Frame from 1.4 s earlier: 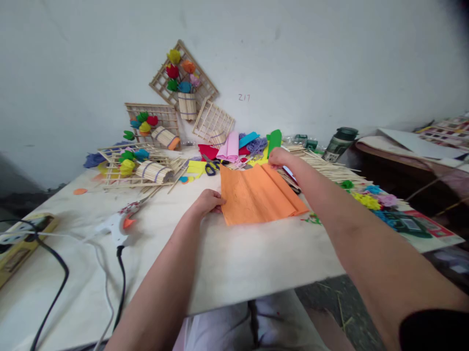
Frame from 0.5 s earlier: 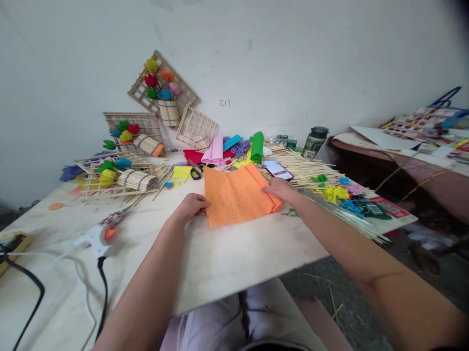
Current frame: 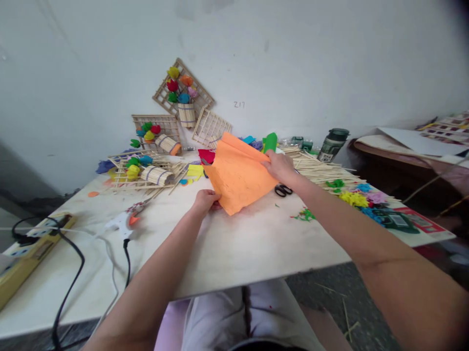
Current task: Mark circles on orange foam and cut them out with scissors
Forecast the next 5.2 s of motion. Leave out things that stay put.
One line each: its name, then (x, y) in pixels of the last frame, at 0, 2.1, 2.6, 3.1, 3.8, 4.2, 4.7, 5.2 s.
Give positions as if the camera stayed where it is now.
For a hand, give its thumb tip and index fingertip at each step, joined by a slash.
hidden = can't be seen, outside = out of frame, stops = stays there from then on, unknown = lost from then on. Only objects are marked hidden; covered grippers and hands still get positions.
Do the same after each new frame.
orange sheet: (239, 175) (218, 179) stops
black-handled scissors: (281, 189) (277, 186) (265, 180) (259, 187) (254, 185) (255, 184) (256, 183) (261, 182)
left hand: (222, 197)/(219, 198) (221, 193)/(225, 192) (221, 194)/(224, 188) (221, 194)/(225, 188) (224, 196)/(228, 190) (224, 194)/(227, 191) (224, 195)/(226, 189) (224, 192)/(225, 187)
right hand: (264, 164)/(268, 160) (281, 189)/(279, 189) (264, 182)/(261, 179) (251, 185)/(255, 187) (249, 193)/(251, 185) unknown

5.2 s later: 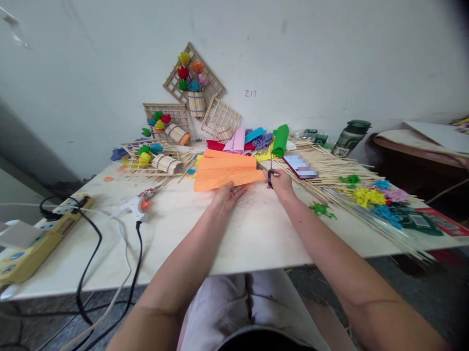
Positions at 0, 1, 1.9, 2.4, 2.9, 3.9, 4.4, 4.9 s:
black-handled scissors: (270, 174) (250, 202) (243, 192) stops
right hand: (263, 172)/(266, 172) (245, 195)/(245, 205) (237, 187)/(237, 196) (237, 186)/(240, 196) (238, 187)/(242, 197) stops

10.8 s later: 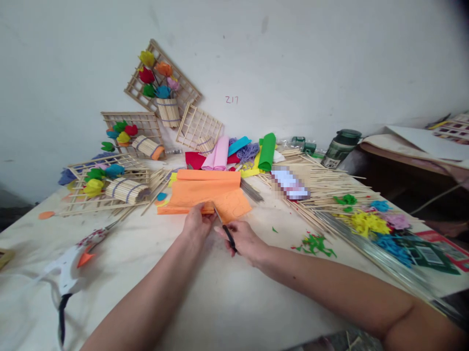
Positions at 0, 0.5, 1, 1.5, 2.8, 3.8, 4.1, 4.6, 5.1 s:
black-handled scissors: (224, 227) (223, 224) (225, 223) (225, 220) (224, 218) (225, 216) (226, 217) (226, 216) (224, 222)
left hand: (205, 204)/(203, 202) (207, 203)/(206, 201) (206, 201)/(205, 199) (209, 200)/(208, 199) (208, 196)/(206, 192) (212, 199)/(208, 193) stops
right hand: (213, 228)/(224, 236) (211, 223)/(221, 231) (215, 222)/(224, 230) (215, 220)/(225, 229) (217, 221)/(224, 227) (221, 215)/(226, 223) (221, 215)/(226, 224) (220, 216)/(228, 226) (217, 222)/(228, 232)

